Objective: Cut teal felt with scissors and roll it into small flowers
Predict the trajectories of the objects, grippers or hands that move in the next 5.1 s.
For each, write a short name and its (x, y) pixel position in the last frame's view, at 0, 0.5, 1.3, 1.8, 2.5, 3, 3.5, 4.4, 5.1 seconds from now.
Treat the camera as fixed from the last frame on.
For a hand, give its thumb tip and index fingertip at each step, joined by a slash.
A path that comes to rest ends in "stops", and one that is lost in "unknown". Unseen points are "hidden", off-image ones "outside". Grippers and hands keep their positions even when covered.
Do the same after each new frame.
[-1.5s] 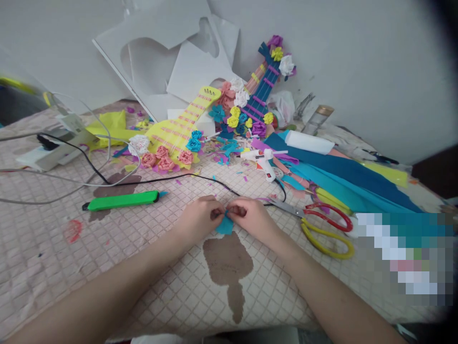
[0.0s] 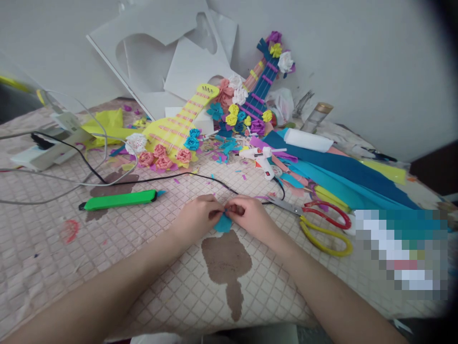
left hand: (218, 213)/(225, 218) (215, 212)/(216, 216) (217, 214)/(222, 220) (218, 216)/(224, 219) (217, 216)/(223, 221) (219, 214)/(222, 221) (220, 215)/(223, 221) (221, 221)/(222, 217) (217, 229)/(214, 224)
right hand: (229, 213)/(225, 212) (229, 213)/(226, 213) (229, 214)/(226, 213) (229, 213)/(226, 212) (230, 214)/(224, 215) (229, 213)/(221, 214) (229, 213)/(220, 214) (229, 216)/(226, 222) (227, 216)/(222, 219)

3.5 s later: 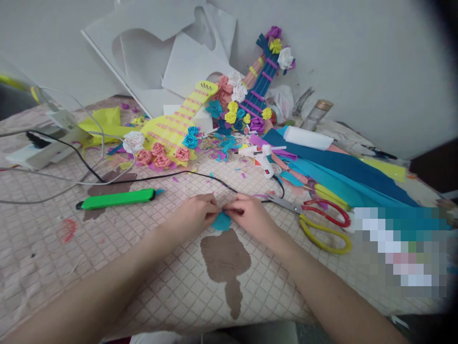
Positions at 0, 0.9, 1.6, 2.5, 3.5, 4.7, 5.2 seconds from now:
small teal folded piece: (223, 222) (220, 221) (220, 222) (216, 205) (224, 221) stops
left hand: (219, 213)/(222, 220) (220, 220)/(221, 215) (216, 228)/(213, 222) (220, 205)/(218, 192) (214, 215)/(223, 214) (216, 216)/(221, 219) (216, 216)/(220, 217)
right hand: (228, 212)/(219, 212) (227, 214)/(225, 221) (226, 215)/(221, 217) (225, 207)/(228, 206) (227, 210)/(225, 211) (228, 215)/(223, 218) (228, 215)/(223, 219)

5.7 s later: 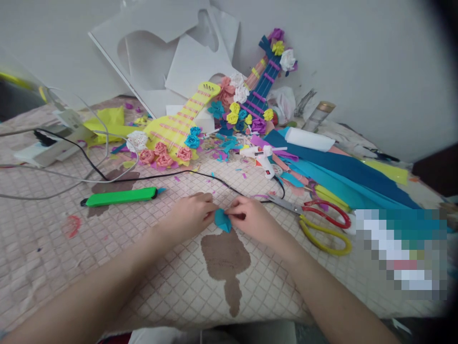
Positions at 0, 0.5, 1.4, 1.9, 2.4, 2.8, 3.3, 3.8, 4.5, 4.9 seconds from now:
left hand: (214, 213)/(216, 217) (214, 216)/(218, 217) (217, 222)/(216, 223) (217, 220)/(219, 219) (220, 217)/(222, 218) (217, 213)/(225, 208) (221, 209)/(221, 213) (219, 209)/(222, 213) (220, 213)/(221, 213) (220, 211)/(224, 216)
right hand: (230, 216)/(221, 218) (227, 218)/(224, 223) (227, 219)/(230, 231) (229, 218)/(233, 231) (228, 211)/(228, 217) (227, 216)/(226, 213) (230, 213)/(229, 217) (244, 194)/(253, 209) (230, 211)/(228, 212) (231, 211)/(228, 212)

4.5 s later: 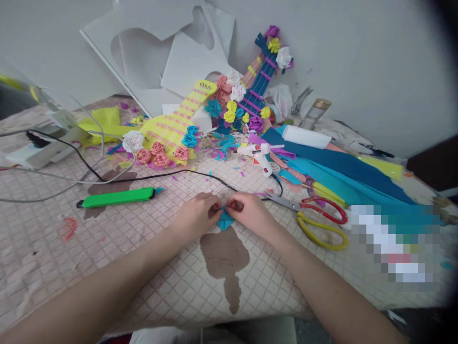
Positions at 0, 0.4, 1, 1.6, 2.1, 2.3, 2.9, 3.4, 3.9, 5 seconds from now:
left hand: (218, 212)/(220, 211) (218, 210)/(222, 214) (218, 211)/(220, 215) (217, 213)/(223, 217) (217, 215)/(223, 218) (218, 214)/(223, 218) (216, 215)/(222, 219) (210, 219)/(218, 220) (216, 218)/(220, 217) (214, 214)/(218, 215)

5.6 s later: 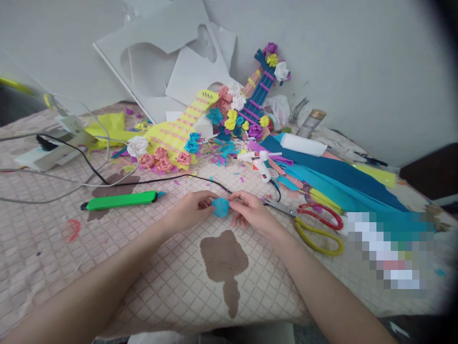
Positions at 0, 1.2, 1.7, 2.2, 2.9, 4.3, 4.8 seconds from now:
left hand: (217, 208)/(221, 204) (208, 207)/(210, 205) (208, 221)/(212, 221) (211, 218)/(213, 221) stops
right hand: (230, 205)/(229, 202) (227, 218)/(221, 220) (227, 218)/(223, 222) (227, 218)/(225, 222) (226, 217)/(225, 221) stops

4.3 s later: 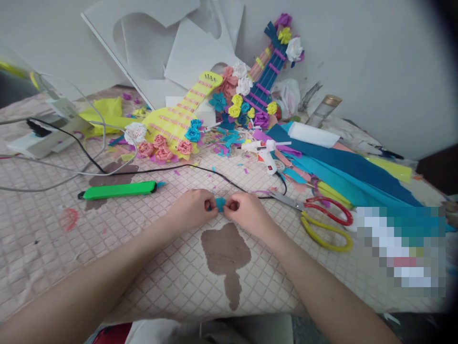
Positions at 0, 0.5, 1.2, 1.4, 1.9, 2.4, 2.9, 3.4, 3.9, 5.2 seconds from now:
small teal folded piece: (220, 204) (220, 204) (221, 204) (221, 205) (219, 205) (218, 204) (217, 202) (222, 193) (222, 198) (221, 211)
left hand: (212, 209)/(211, 213) (212, 209)/(211, 211) (211, 209)/(211, 211) (209, 210)/(210, 211) (210, 212)/(206, 210) (209, 210)/(203, 205) (208, 211)/(203, 208) (222, 199)/(219, 205) (221, 199)/(223, 200) (215, 217)/(216, 217)
right hand: (227, 208)/(227, 213) (227, 210)/(230, 211) (229, 210)/(233, 209) (229, 210)/(233, 209) (222, 197)/(220, 197) (214, 204)/(211, 201) (216, 203)/(214, 203) (228, 189)/(226, 191) (230, 196)/(227, 187) (230, 214)/(226, 217)

